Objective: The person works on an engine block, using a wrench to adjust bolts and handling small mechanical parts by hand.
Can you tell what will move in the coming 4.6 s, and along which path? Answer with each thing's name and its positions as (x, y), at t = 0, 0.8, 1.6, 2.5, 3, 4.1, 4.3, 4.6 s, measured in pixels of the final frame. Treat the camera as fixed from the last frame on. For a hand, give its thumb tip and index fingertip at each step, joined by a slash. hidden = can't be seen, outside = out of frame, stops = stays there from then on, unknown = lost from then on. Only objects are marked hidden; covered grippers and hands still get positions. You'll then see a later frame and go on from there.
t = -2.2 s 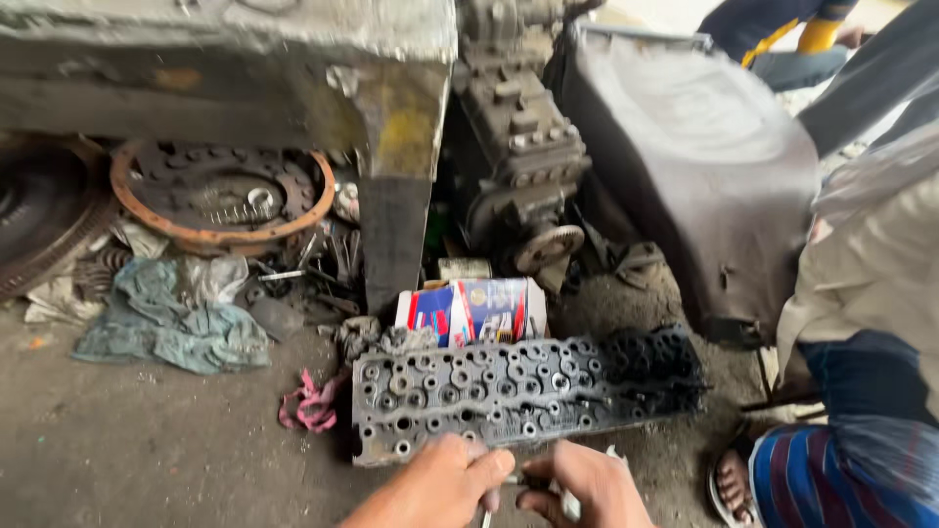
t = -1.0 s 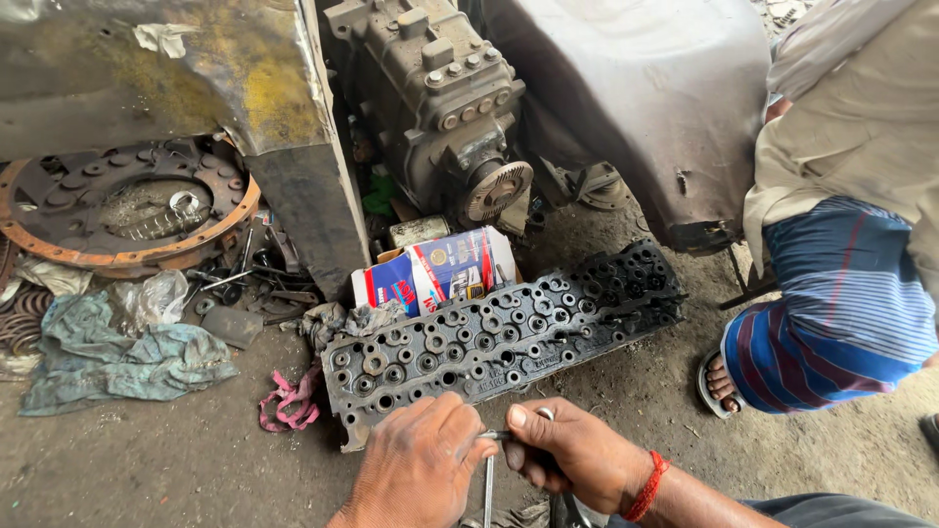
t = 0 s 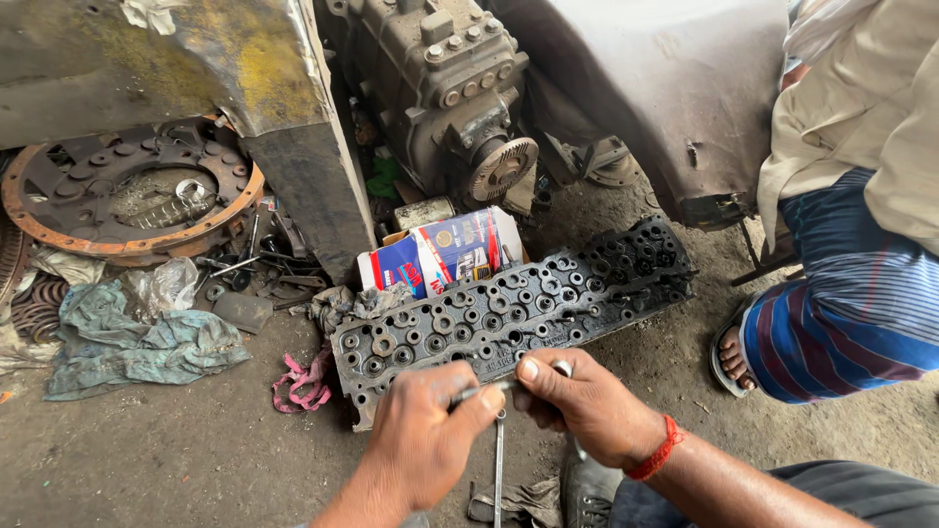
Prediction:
slim double-ended ring spanner: (499, 468) (499, 468) (499, 468) (499, 468) (499, 468) (499, 468) (490, 457) (478, 457)
silver combination wrench with open jaw: (571, 411) (609, 327) (555, 314) (587, 357) (609, 324) (696, 328) stops
threaded metal stud: (475, 390) (538, 285) (499, 304) (516, 333) hidden hidden hidden hidden
left hand: (498, 394)/(466, 413) (561, 292)/(526, 289) (496, 298)/(489, 325) (507, 325)/(502, 350) outside/(50, 29) (494, 458)/(465, 447) (491, 461)/(461, 450) (472, 454)/(458, 450)
right hand: (528, 360)/(530, 402) (559, 265)/(549, 307) (519, 306)/(523, 305) (536, 321)/(540, 339) (555, 340)/(561, 321) (635, 339)/(633, 322) stops

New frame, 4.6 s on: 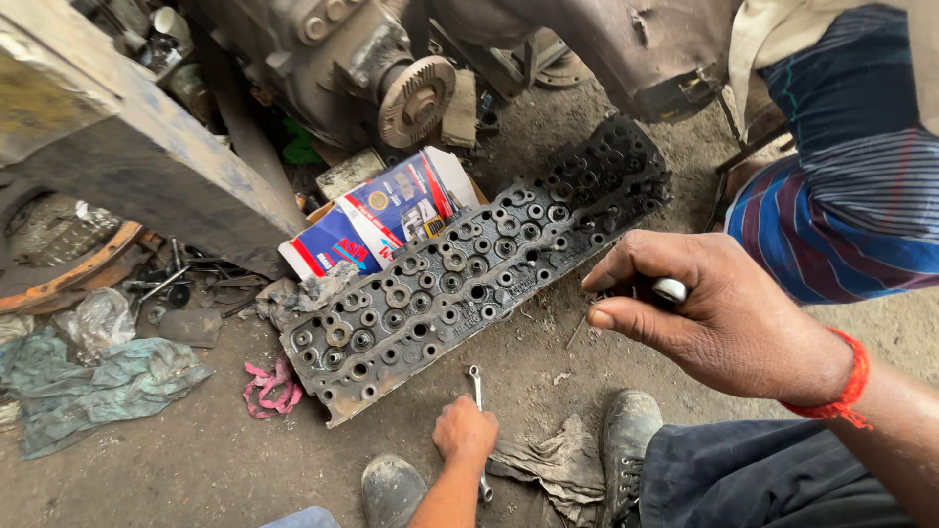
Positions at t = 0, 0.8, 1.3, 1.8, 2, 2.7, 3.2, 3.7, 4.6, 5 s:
slim double-ended ring spanner: (480, 428) (459, 376) (463, 394) (426, 460) stops
silver combination wrench with open jaw: (669, 292) (629, 303) (639, 312) (531, 311) (519, 316) (538, 319) (527, 302) (491, 314) (483, 342) (478, 357)
left hand: (483, 415)/(470, 412) (461, 372)/(467, 381) (443, 345)/(471, 352) (422, 295)/(419, 295) (333, 290)/(353, 283) (332, 422)/(325, 385) (341, 425)/(330, 388) (349, 433)/(336, 390) (344, 444)/(335, 401) (347, 443)/(338, 391)
right hand: (590, 317)/(589, 291) (565, 330)/(564, 302) (575, 337)/(577, 316) (466, 331)/(466, 321) (456, 328)/(460, 321) (441, 338)/(467, 319) (416, 326)/(430, 307) (393, 312)/(372, 310) (409, 330)/(363, 315) (426, 315)/(385, 312)

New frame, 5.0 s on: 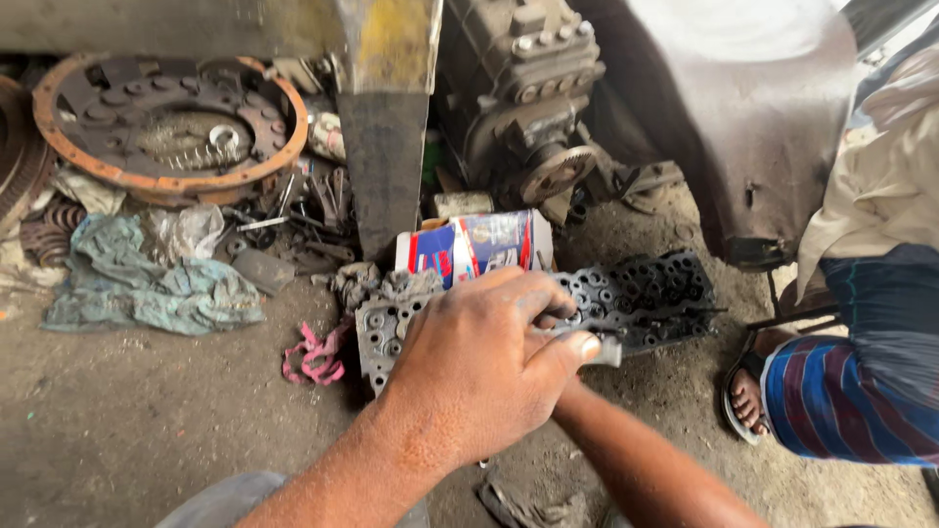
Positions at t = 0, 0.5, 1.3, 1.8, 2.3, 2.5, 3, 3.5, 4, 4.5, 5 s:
silver combination wrench with open jaw: (605, 351) (590, 379) (549, 375) (540, 319) (531, 340) (539, 373) (534, 379) (532, 372) (528, 403) hidden hidden
left hand: (585, 349)/(557, 321) (593, 343)/(558, 316) (559, 318)/(533, 292) (520, 257)/(545, 301) (529, 330)/(504, 321) (521, 278)/(496, 270) (534, 307)/(504, 293) (545, 328)/(516, 314) (545, 325)/(514, 313) (549, 328)/(521, 313) (576, 315)/(542, 303)
right hand: (571, 307)/(531, 297) (604, 338)/(579, 316) (566, 270)/(543, 283) (583, 228)/(555, 262) (541, 349)/(545, 353) (543, 367)/(550, 371) (541, 379)/(543, 384) (538, 374)/(543, 382) (521, 428)/(522, 393) (456, 371)/(444, 360) (590, 408)/(566, 398)

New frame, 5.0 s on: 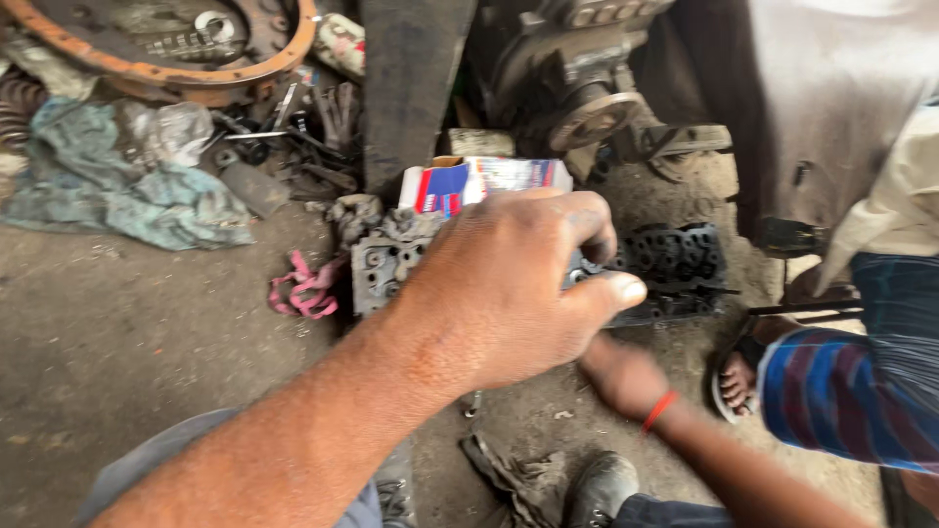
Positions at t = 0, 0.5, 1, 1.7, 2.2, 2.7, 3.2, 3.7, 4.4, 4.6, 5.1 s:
silver combination wrench with open jaw: hidden hidden (520, 377) hidden hidden hidden hidden hidden (423, 385) (505, 260) (497, 221)
left hand: (633, 290)/(586, 270) (603, 276)/(575, 262) (595, 279)/(564, 261) (601, 278)/(565, 260) (604, 276)/(562, 263) (613, 288)/(573, 277) (605, 281)/(564, 266) (605, 274)/(562, 264) (540, 281)/(504, 231) (554, 209)/(505, 181) (550, 156)/(521, 223)
right hand: (585, 379)/(561, 366) (516, 255)/(514, 239) (546, 386)/(547, 395) (568, 304)/(569, 305) (547, 291)/(555, 279) (543, 335)/(552, 324) (450, 399)/(451, 372) (535, 237)/(540, 241) (423, 361)/(399, 366) (500, 282)/(468, 291) (494, 322)/(505, 313)

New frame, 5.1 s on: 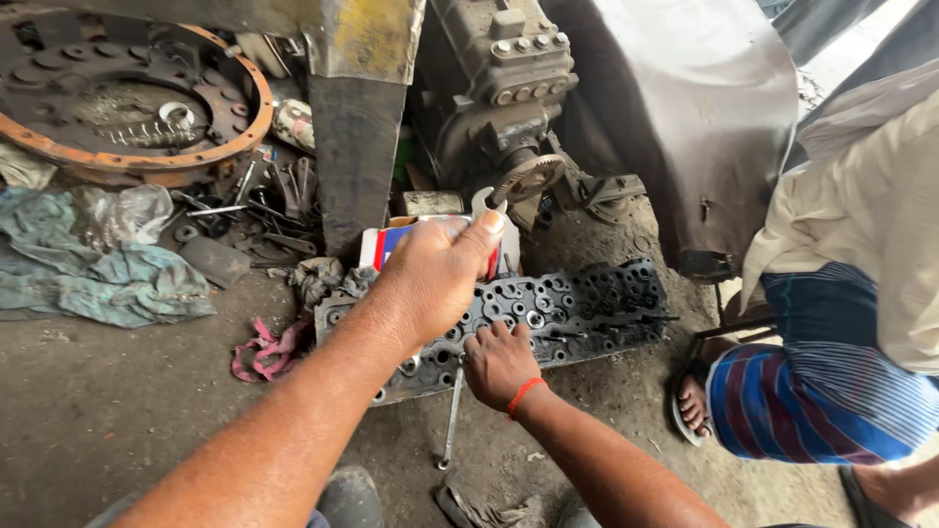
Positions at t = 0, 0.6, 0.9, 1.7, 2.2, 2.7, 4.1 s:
silver combination wrench with open jaw: (455, 271) (464, 280) (469, 282) (474, 271) (478, 275) (482, 272) (461, 296)
left hand: (493, 217)/(476, 272) (514, 223)/(496, 272) (518, 227)/(499, 270) (519, 225)/(507, 263) (525, 230)/(506, 272) (530, 230)/(510, 273) (504, 244)/(492, 284)
right hand: (467, 364)/(476, 355) (468, 371)/(483, 353) (465, 364)/(495, 371) (462, 364)/(481, 357) (463, 357)/(489, 372) (470, 408)/(482, 352) (459, 339)/(482, 360)

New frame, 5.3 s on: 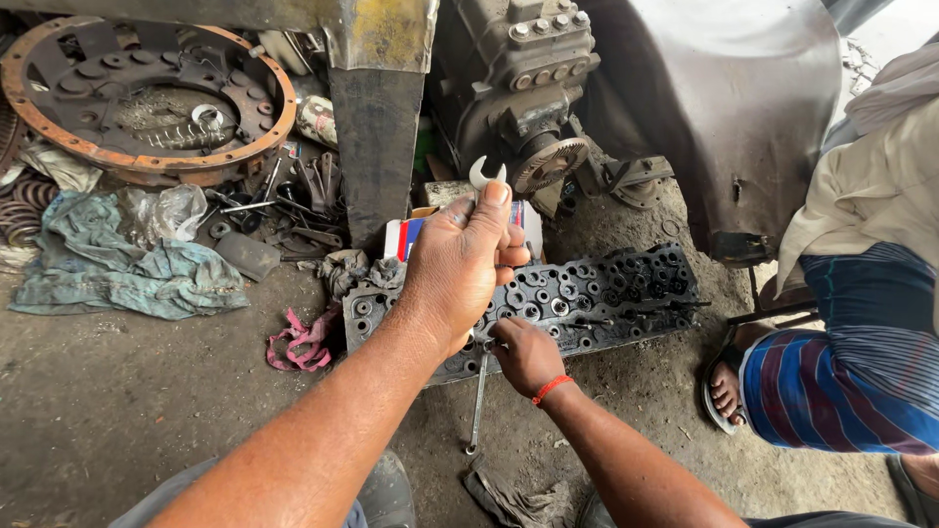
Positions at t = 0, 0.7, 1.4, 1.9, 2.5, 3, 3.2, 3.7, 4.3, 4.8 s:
silver combination wrench with open jaw: (474, 252) (479, 247) (473, 249) (459, 278) (483, 263) (483, 259) (483, 260) (485, 265) (515, 313) (542, 342)
left hand: (497, 185)/(516, 221) (508, 182)/(518, 235) (509, 188)/(511, 248) (493, 202)/(507, 251) (514, 202)/(528, 247) (521, 208)/(529, 251) (520, 206)/(526, 252) (526, 212)/(526, 259) (535, 249)/(535, 278) (475, 354)/(462, 340)
right hand: (493, 347)/(500, 339) (487, 355)/(497, 347) (490, 354)/(498, 346) (482, 352)/(496, 346) (485, 356)/(499, 344) (483, 348)/(502, 351) (486, 357)/(498, 345) (479, 351)/(502, 354) (520, 308)/(496, 316) (552, 347)/(549, 354)

